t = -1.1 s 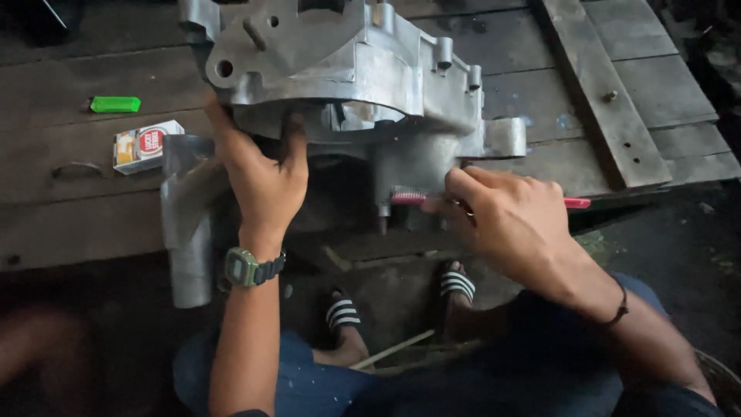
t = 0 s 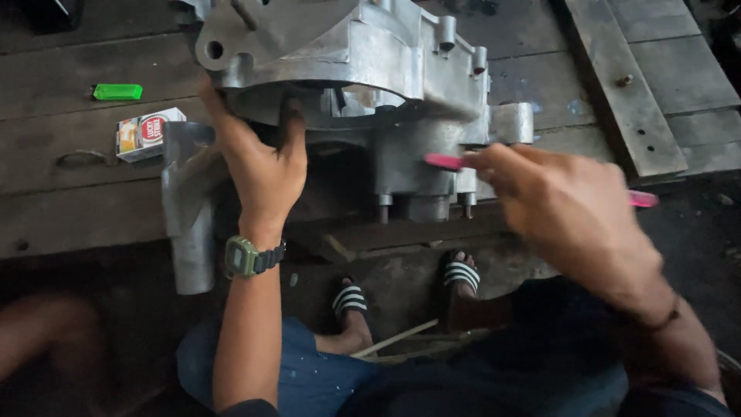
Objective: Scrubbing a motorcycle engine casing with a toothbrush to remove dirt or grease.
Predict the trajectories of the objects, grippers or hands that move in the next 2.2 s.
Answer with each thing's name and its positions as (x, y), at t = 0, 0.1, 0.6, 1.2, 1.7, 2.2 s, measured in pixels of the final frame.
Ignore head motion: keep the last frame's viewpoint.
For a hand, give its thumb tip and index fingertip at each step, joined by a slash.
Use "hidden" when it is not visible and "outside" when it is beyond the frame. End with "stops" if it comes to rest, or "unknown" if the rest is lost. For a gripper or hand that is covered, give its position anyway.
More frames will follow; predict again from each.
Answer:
pink toothbrush: (541, 181) (537, 180) (499, 188) (485, 195) (547, 178) (521, 125)
left hand: (292, 104)/(226, 68) (292, 103)/(230, 70) (292, 109)/(208, 76) (287, 106)/(220, 61) (269, 92)/(246, 47) (275, 71)/(243, 39)
right hand: (486, 176)/(466, 165) (491, 174)/(470, 169) (482, 202)/(446, 174) (463, 202)/(431, 168) (487, 168)/(506, 168) (446, 152)/(485, 141)

